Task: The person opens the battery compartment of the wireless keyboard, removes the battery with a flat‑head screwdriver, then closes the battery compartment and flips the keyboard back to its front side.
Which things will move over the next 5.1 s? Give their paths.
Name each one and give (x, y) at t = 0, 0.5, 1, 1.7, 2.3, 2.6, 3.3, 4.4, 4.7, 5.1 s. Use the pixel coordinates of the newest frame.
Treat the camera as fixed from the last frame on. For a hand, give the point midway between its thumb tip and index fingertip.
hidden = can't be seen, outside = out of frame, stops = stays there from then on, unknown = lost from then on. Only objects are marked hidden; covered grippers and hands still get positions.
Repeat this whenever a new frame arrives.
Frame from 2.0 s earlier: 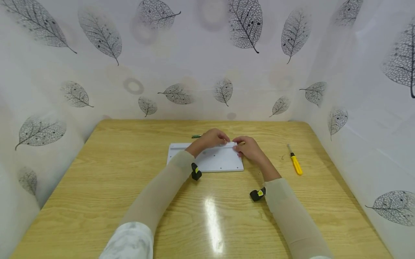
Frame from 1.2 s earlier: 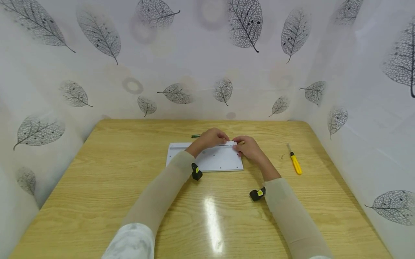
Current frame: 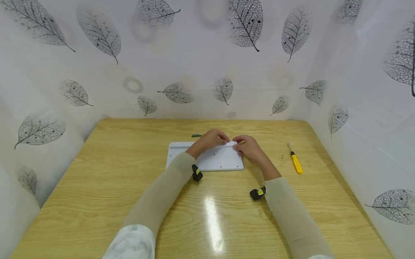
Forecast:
white wireless keyboard: (205, 156) (205, 156) (205, 156) (205, 156) (205, 156) (205, 153) (211, 146) (231, 136) (233, 135) (228, 136)
left hand: (227, 142) (227, 142) (231, 143) (237, 144) (238, 142) (239, 138) (238, 123) (235, 97) (232, 96) (225, 98)
right hand: (233, 143) (233, 143) (237, 145) (239, 157) (242, 158) (245, 156) (247, 144) (251, 117) (245, 117) (236, 117)

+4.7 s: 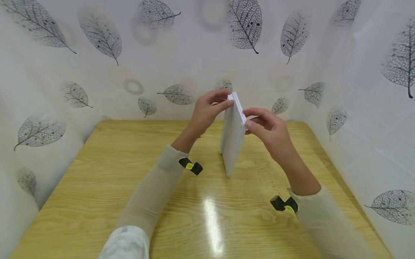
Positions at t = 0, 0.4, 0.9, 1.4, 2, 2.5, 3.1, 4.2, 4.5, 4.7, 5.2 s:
white wireless keyboard: (233, 136) (228, 137) (225, 138) (220, 140) (209, 141) (198, 146) (196, 154) (204, 159) stops
left hand: (232, 98) (225, 100) (223, 111) (215, 118) (191, 125) (168, 135) (157, 153) (165, 168) (167, 169) stops
right hand: (245, 118) (236, 118) (230, 123) (221, 125) (217, 143) (215, 152) (227, 151) (237, 149) stops

